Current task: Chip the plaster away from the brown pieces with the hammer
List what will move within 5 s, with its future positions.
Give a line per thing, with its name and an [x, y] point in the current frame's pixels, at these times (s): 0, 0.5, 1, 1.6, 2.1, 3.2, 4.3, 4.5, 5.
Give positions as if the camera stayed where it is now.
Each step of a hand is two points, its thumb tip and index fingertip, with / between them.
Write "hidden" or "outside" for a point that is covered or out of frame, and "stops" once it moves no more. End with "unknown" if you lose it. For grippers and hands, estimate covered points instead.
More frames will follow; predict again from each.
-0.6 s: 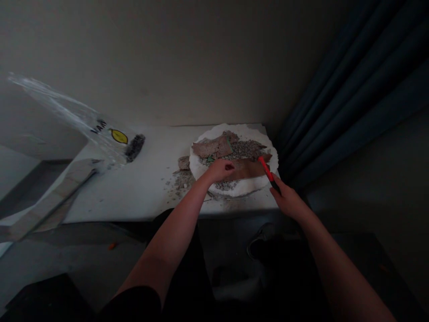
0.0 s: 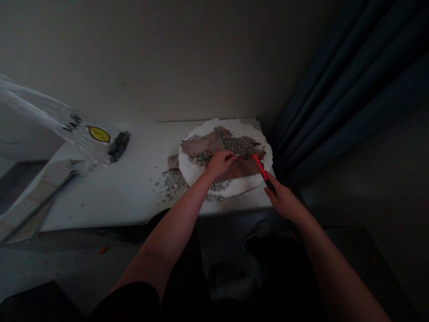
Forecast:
red and black hammer: [261, 169] [261, 169] [260, 169] [252, 165] [251, 168] [254, 164] [257, 172] stops
left hand: [236, 157]/[235, 161] [236, 157]/[233, 162] [235, 157]/[233, 162] [235, 159]/[234, 162] [236, 160]/[234, 162] [232, 161]/[233, 157] [203, 152]/[205, 146] [179, 171]/[177, 171] [199, 202]/[201, 202]

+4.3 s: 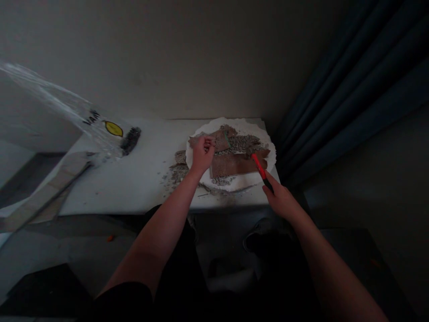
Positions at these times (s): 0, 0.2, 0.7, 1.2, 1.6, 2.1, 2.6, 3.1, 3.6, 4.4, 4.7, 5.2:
red and black hammer: [260, 168] [260, 169] [260, 168] [260, 169] [261, 168] [262, 168] [262, 167] [261, 167] [261, 167] [266, 157] [258, 160] [261, 158]
left hand: [210, 148]/[212, 142] [186, 165]/[185, 164] [204, 196]/[205, 196] [217, 204]/[217, 204] [238, 157]/[239, 157] [239, 154]/[239, 154] [239, 155]/[239, 154] [239, 155]/[239, 155] [239, 155]/[239, 155] [241, 156]/[239, 148] stops
right hand: [264, 188]/[264, 170] [263, 188]/[263, 170] [263, 188]/[263, 170] [263, 188]/[262, 171] [266, 188]/[264, 169] [266, 188]/[263, 168] [267, 188]/[264, 169] [267, 188]/[263, 169] [266, 188]/[264, 168] [268, 181]/[269, 161] [264, 183]/[263, 161] [264, 183]/[263, 163]

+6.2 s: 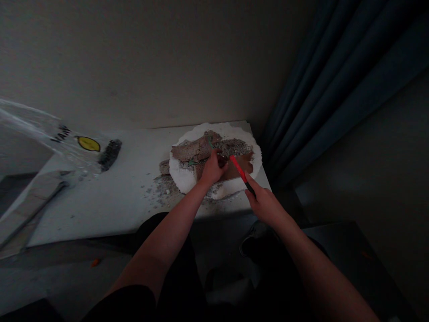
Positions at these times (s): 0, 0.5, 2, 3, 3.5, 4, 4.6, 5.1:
red and black hammer: [240, 171] [242, 167] [246, 168] [251, 155] [245, 152] [246, 160] [249, 158] [249, 157]
left hand: [226, 164]/[222, 151] [218, 162]/[218, 147] [207, 173]/[211, 169] [218, 177]/[222, 170] [221, 194]/[227, 185] [218, 258]/[224, 241] [163, 283]/[174, 267] [148, 280]/[145, 258]
right hand: [248, 190]/[246, 170] [248, 192]/[247, 171] [246, 191]/[246, 172] [252, 169]/[256, 156] [249, 170]/[250, 157] [256, 189]/[261, 173] [264, 188]/[267, 178] [264, 186]/[264, 177]

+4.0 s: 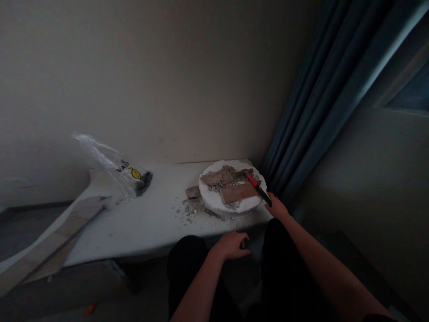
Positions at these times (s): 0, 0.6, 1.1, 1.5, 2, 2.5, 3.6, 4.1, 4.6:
left hand: [249, 254]/[251, 242] [217, 267]/[222, 256] [197, 277]/[193, 258] [198, 276]/[201, 257] [185, 278]/[190, 261] [189, 313]/[193, 278] [189, 300]/[191, 270] stops
right hand: [266, 204]/[267, 192] [271, 203]/[272, 196] [271, 201]/[270, 195] [268, 199]/[268, 189] [244, 183]/[241, 182] [244, 184]/[241, 184] [243, 188]/[242, 188] stops

